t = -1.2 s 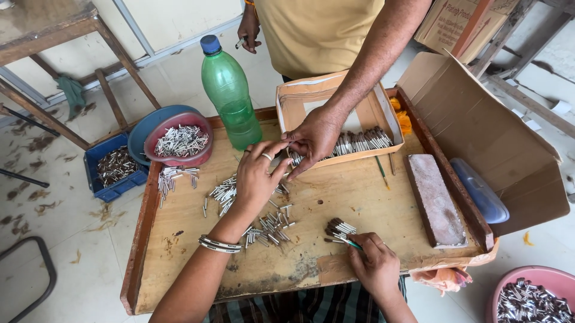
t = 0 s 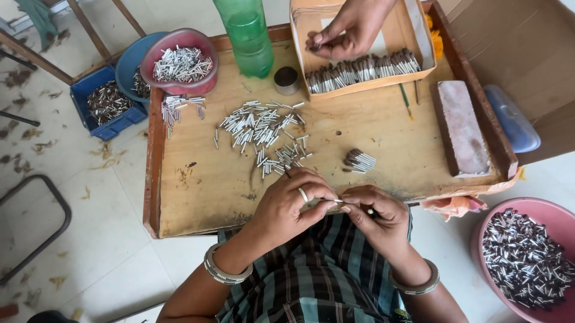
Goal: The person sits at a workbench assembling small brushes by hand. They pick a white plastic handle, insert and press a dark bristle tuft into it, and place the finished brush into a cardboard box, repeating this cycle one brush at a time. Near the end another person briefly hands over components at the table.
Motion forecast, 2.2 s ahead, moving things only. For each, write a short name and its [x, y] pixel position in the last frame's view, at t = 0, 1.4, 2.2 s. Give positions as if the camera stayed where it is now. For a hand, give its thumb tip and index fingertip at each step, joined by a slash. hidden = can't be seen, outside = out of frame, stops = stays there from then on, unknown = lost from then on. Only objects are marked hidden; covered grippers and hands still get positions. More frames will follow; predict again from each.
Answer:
thin green-handled brush: [368, 211] [332, 223] [342, 168]
small silver-white brush tip with dark bristles: [335, 201] [310, 217] hidden
left hand: [332, 206]/[329, 196] [302, 218]/[301, 207] [216, 187]/[207, 173]
right hand: [345, 208]/[347, 199] [320, 221]/[317, 212] [356, 164]/[359, 165]

